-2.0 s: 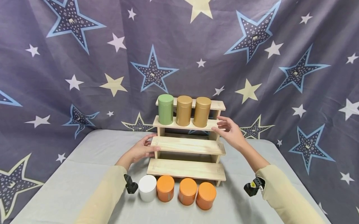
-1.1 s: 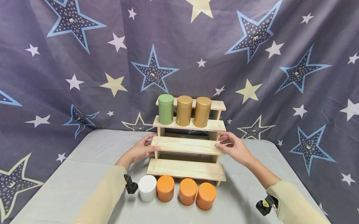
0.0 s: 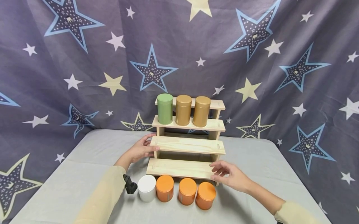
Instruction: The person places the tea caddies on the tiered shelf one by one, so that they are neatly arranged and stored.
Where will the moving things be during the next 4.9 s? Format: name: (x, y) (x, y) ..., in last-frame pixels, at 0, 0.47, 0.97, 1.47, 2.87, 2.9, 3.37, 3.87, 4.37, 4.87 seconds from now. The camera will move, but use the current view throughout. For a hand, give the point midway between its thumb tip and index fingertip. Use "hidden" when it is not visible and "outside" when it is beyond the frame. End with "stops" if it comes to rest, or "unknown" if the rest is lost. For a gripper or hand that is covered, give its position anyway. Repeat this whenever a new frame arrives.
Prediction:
orange tea caddy: (206, 195) (206, 195) (206, 195) (205, 195) (214, 186) (214, 185) (216, 171) (214, 161) (213, 150) (202, 143)
right hand: (207, 170) (205, 185) (203, 190) (200, 191) (209, 178) (209, 178) (211, 164) (209, 155) (207, 144) (196, 137)

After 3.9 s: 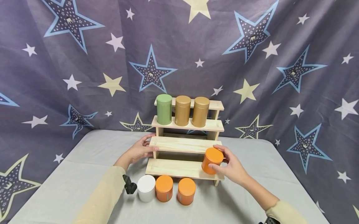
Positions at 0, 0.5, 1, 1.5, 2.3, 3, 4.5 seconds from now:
orange tea caddy: (213, 161) (211, 150) (201, 143) (189, 140) (177, 138) (167, 137) (162, 136)
right hand: (208, 155) (206, 144) (195, 137) (185, 134) (172, 133) (163, 132) (157, 130)

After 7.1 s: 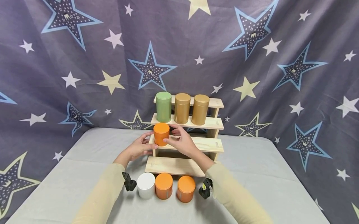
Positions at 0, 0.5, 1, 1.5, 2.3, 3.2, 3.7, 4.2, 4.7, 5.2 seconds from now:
right hand: (164, 131) (169, 136) (176, 140) (182, 146) (190, 161) (196, 179) (193, 184) (190, 184) (184, 183) (181, 183)

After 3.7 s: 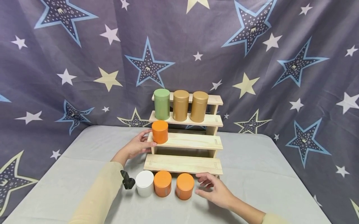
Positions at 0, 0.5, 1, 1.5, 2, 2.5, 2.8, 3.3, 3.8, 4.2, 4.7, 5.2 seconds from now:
orange tea caddy: (185, 186) (185, 186) (185, 186) (185, 186) (187, 185) (191, 175) (194, 167) (196, 157) (197, 148) (198, 143) (199, 136) (198, 134)
right hand: (192, 182) (189, 182) (183, 181) (180, 181) (183, 179) (188, 169) (190, 161) (193, 153) (194, 144) (195, 138) (195, 132) (195, 128)

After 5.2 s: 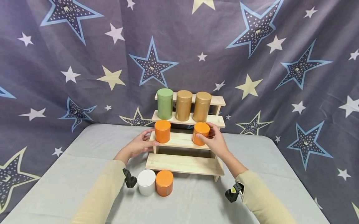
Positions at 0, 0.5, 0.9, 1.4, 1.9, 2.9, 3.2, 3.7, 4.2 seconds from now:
orange tea caddy: (164, 183) (164, 183) (164, 183) (164, 183) (164, 183) (164, 183) (165, 183) (167, 182) (175, 173)
right hand: (198, 128) (200, 129) (203, 135) (199, 147) (179, 167) (161, 178) (161, 179) (163, 177) (172, 168)

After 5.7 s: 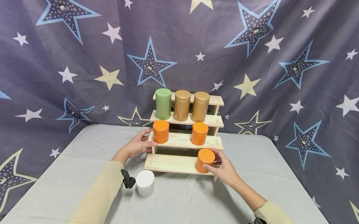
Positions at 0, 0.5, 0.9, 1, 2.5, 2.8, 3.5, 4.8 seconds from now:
right hand: (202, 157) (201, 156) (201, 156) (201, 155) (184, 158) (173, 166) (152, 180) (143, 181)

